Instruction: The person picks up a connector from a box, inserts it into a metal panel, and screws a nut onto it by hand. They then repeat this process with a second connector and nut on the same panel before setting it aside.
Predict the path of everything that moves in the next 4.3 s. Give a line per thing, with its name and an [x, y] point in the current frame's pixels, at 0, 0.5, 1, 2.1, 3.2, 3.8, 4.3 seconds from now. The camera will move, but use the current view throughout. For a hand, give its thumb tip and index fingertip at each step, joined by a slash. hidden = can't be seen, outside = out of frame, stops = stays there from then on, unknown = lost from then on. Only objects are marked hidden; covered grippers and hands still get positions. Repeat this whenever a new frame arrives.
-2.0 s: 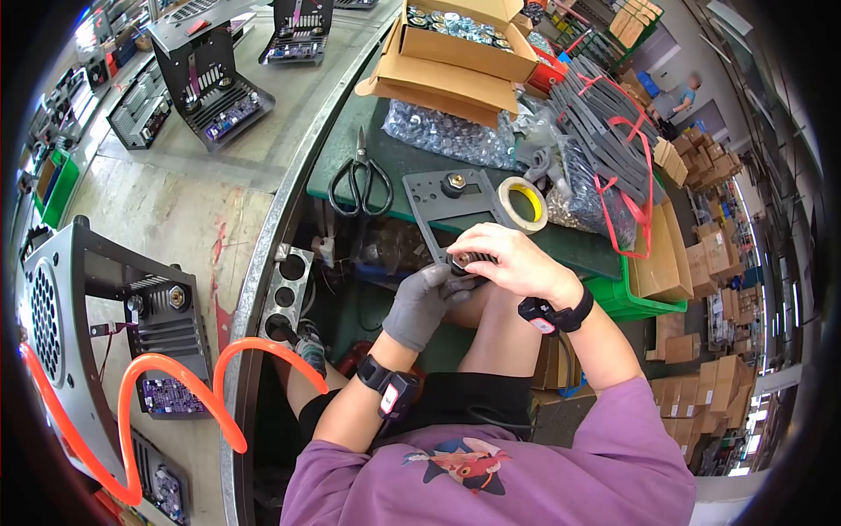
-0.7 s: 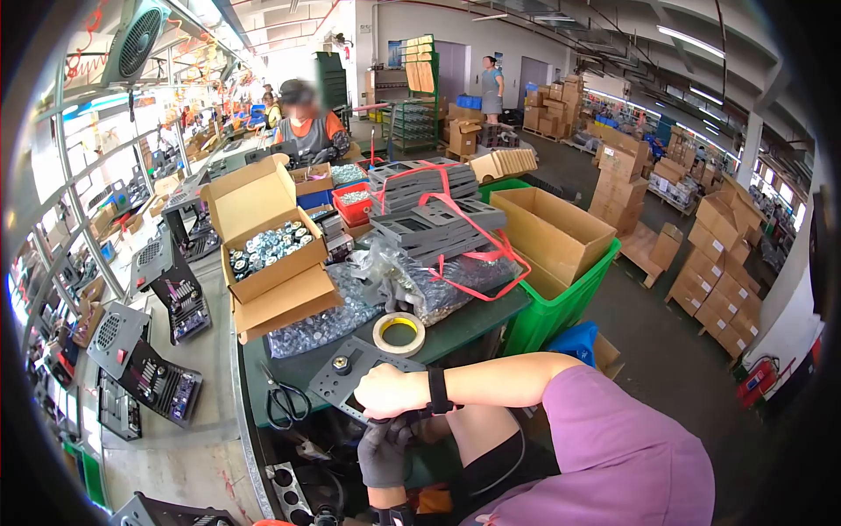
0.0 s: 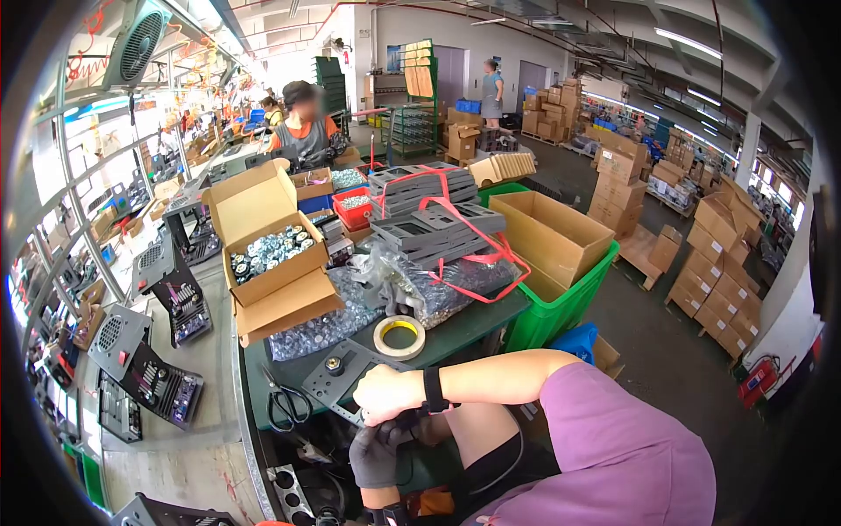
grey metal panel: [346, 381] [346, 382] [349, 380] [339, 386] [316, 388] stops
black and brass connector: hidden hidden [366, 415] [340, 417] hidden hidden hidden
silver hex nut: hidden hidden [365, 411] [340, 413] hidden hidden hidden
black and brass connector: [334, 366] [334, 366] [334, 366] [321, 359] [342, 414] [328, 392] [335, 380]
silver hex nut: [334, 363] [334, 363] [334, 363] [320, 356] [348, 408] [328, 387] [333, 373]
left hand: [365, 431]/[373, 415] [365, 430]/[377, 419] [363, 430]/[370, 419] [321, 422]/[340, 411] [349, 426]/[339, 416] [306, 403]/[318, 389] [315, 391]/[325, 379]
right hand: [378, 416]/[378, 405] [362, 413]/[374, 399] [375, 410]/[374, 404] [330, 364]/[318, 353] [354, 422]/[336, 402] [352, 356]/[342, 327] [339, 378]/[334, 354]

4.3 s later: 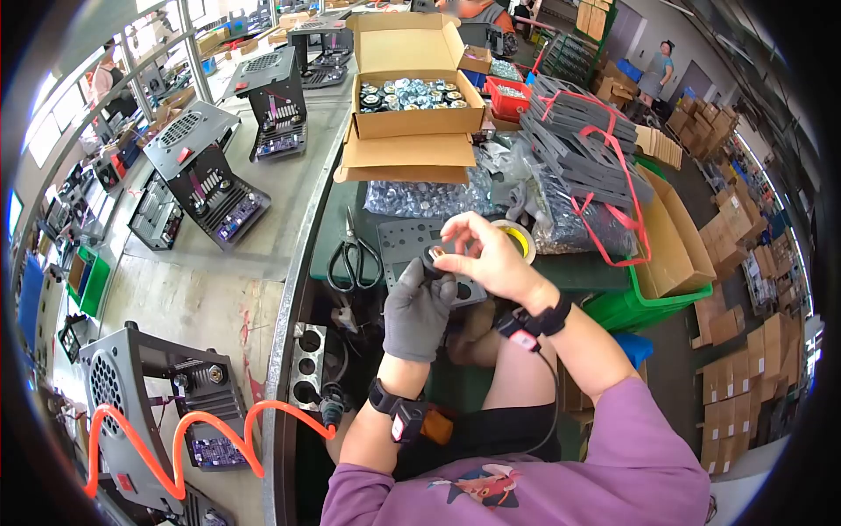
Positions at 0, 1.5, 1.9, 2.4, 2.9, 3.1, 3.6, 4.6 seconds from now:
grey metal panel: [417, 250] [431, 276] [437, 273] [441, 271] [454, 270] [466, 270] [427, 276] [401, 283]
black and brass connector: hidden [428, 311] [425, 313] [424, 318] [420, 321] [425, 321] [409, 338] [434, 358]
silver hex nut: hidden [429, 308] [425, 312] [424, 316] [421, 320] [425, 319] [410, 337] [439, 358]
black and brass connector: [434, 260] [477, 299] [478, 301] [482, 302] hidden hidden hidden [478, 299]
silver hex nut: [436, 252] hidden hidden [491, 300] hidden hidden hidden [483, 297]
left hand: [408, 264]/[425, 255] [462, 320]/[477, 303] [466, 317]/[478, 314] [467, 324]/[482, 316] [458, 326]/[481, 314] [459, 331]/[488, 312] [461, 327]/[477, 313] [484, 339]/[483, 318]
right hand: [444, 261]/[451, 232] [485, 327]/[491, 317] [486, 311]/[491, 299] [489, 314]/[487, 294] [486, 322]/[486, 307] [494, 329]/[484, 313] [469, 308]/[494, 296] [486, 278]/[496, 263]

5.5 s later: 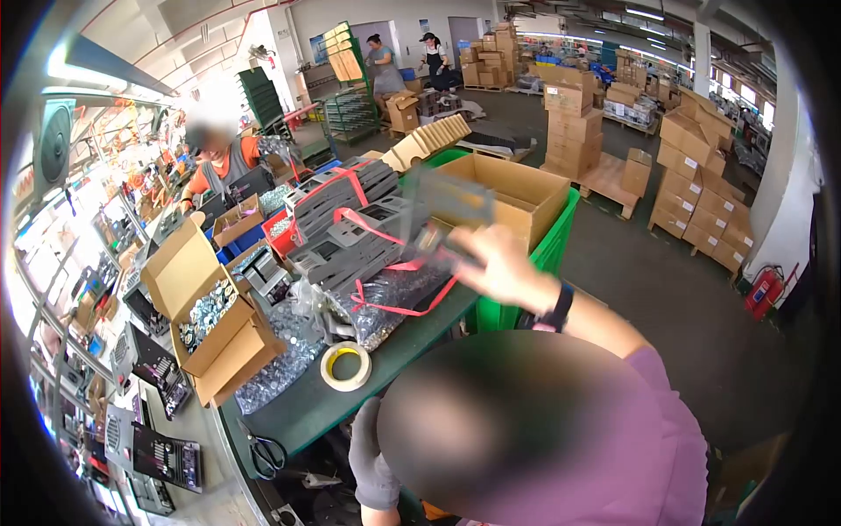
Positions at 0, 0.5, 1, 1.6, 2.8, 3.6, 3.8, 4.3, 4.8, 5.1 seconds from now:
grey metal panel: hidden hidden hidden [287, 406] [307, 414] stops
left hand: [402, 436]/[382, 404] [341, 435]/[334, 423] [333, 444]/[324, 433] [285, 482]/[284, 450] [322, 452]/[327, 444] [320, 450]/[326, 441] [322, 450]/[327, 441] [320, 450]/[322, 442] [326, 450]/[331, 442] [325, 453]/[330, 445]
right hand: [462, 267]/[457, 237] [425, 185]/[429, 187] [341, 232]/[348, 219] [267, 359]/[261, 367] [227, 304]/[230, 298] [234, 309]/[234, 301] [234, 310]/[229, 300] [234, 310]/[228, 302] [224, 304]/[222, 295] [223, 309]/[220, 300]

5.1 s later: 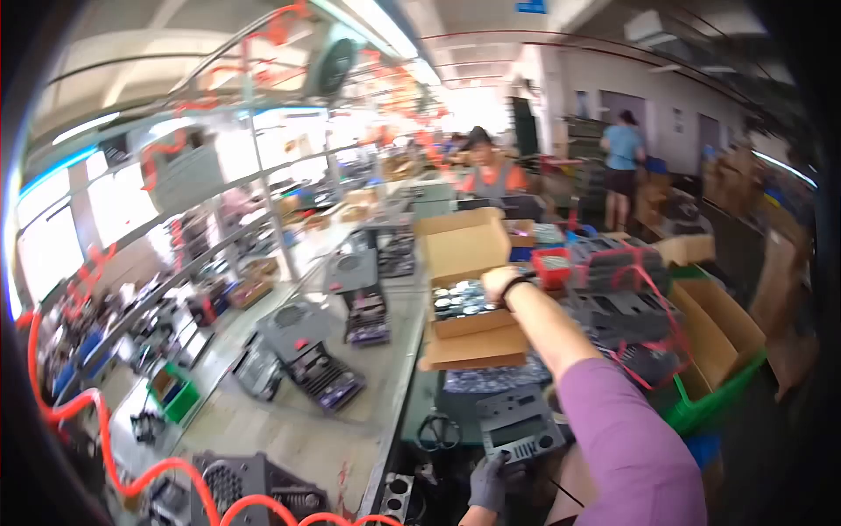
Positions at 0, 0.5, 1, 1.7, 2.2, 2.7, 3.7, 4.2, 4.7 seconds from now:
black and brass connector: hidden hidden hidden [538, 413] [512, 466] [534, 452] [504, 441] [488, 429] [494, 432]
silver hex nut: hidden hidden hidden hidden hidden hidden [509, 437] [489, 425] [497, 428]
left hand: [502, 457]/[506, 454] [500, 457]/[503, 454] [496, 458]/[500, 451] [477, 474]/[467, 461] [519, 477]/[502, 461] [531, 475]/[516, 459] [489, 446]/[503, 437] [494, 438]/[497, 427] [483, 439]/[493, 429]
right hand: [494, 300]/[492, 290] [484, 283]/[485, 281] [499, 413]/[500, 410] [534, 423]/[529, 404] [526, 458]/[508, 454] [555, 439]/[529, 438] [517, 434]/[521, 417] [523, 416]/[525, 403] [508, 427]/[505, 416]

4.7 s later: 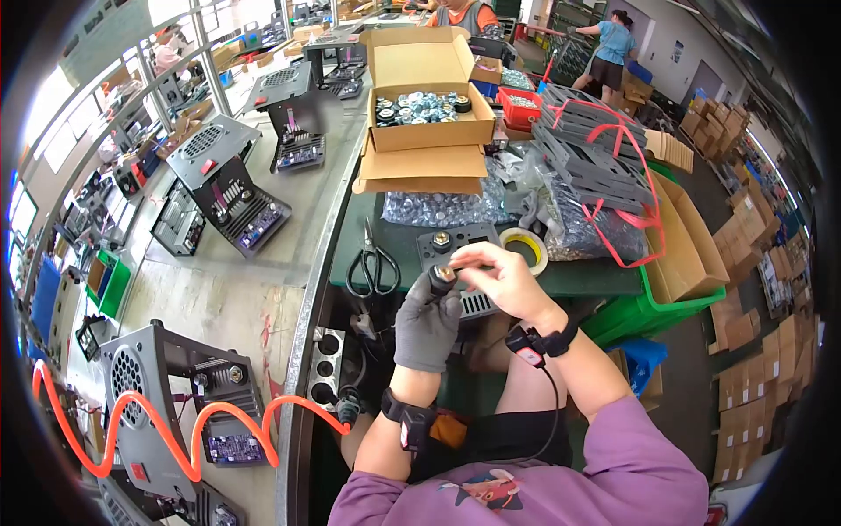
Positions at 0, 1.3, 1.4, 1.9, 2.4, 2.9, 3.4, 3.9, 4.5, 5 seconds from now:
grey metal panel: [463, 267] [463, 267] [463, 267] [463, 269] [450, 275] [450, 280] [449, 279] [452, 275] stops
black and brass connector: [442, 277] [425, 302] [419, 304] [454, 305] [443, 312] [447, 316] [449, 314] [456, 315] [453, 317] hidden
silver hex nut: [445, 272] [428, 298] [434, 296] [458, 287] [450, 296] [442, 313] [448, 312] [452, 312] [452, 315] hidden
left hand: [427, 285]/[440, 272] [402, 309]/[419, 300] [398, 313]/[415, 305] [451, 316]/[461, 301] [421, 321]/[441, 307] [429, 322]/[449, 314] [437, 326]/[454, 316] stops
right hand: [460, 272]/[456, 257] [427, 322]/[428, 298] [424, 322]/[425, 298] [454, 300]/[458, 293] [448, 309]/[452, 301] [448, 319]/[443, 305] [453, 321]/[449, 308] [455, 325]/[445, 314] [450, 326]/[452, 308] [445, 323]/[459, 308]

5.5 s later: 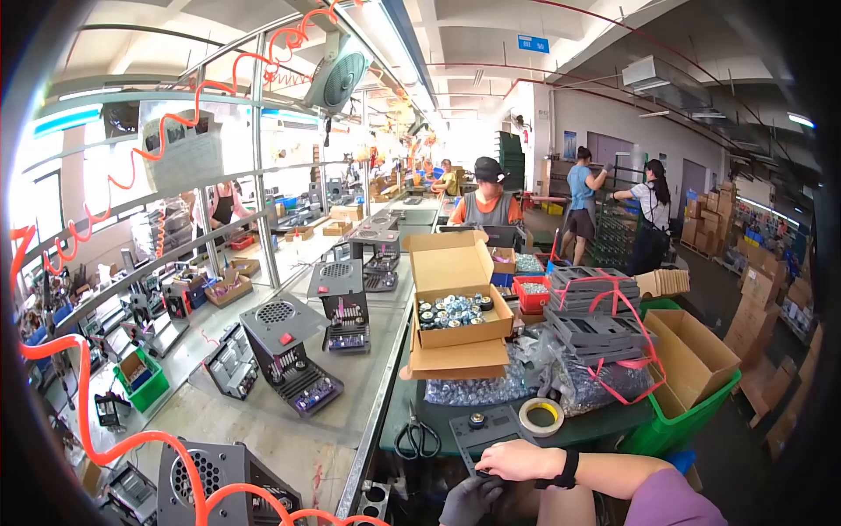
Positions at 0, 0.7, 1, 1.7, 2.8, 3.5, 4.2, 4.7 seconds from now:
right hand: [490, 474]/[479, 468] [495, 475]/[486, 473] [494, 474]/[485, 472] [492, 473]/[483, 468] [497, 473]/[483, 468] [490, 475]/[491, 466] [507, 466]/[501, 462] [505, 462]/[500, 462]

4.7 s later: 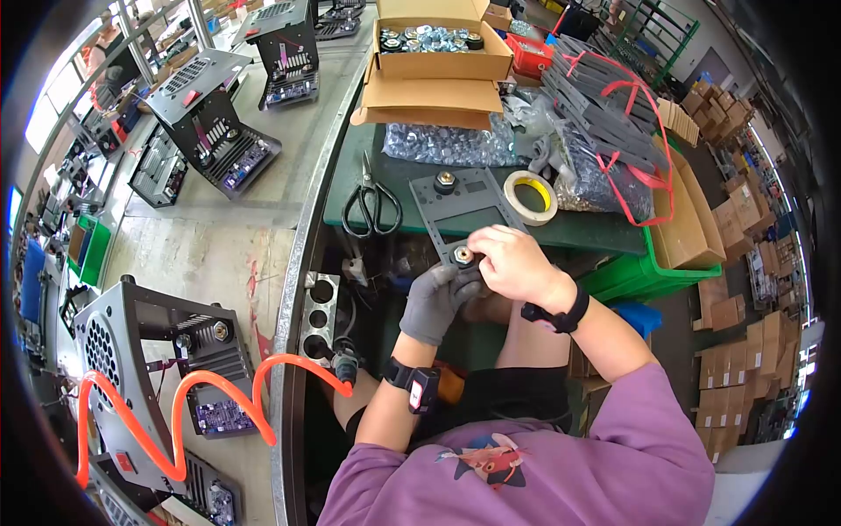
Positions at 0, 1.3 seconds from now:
black and brass connector: [464, 256] [445, 245]
silver hex nut: [464, 254] [445, 243]
black and brass connector: [444, 183] [474, 171]
left hand: [444, 267]/[465, 255] [419, 249]/[426, 243]
right hand: [488, 256]/[480, 254] [485, 168]/[473, 157]

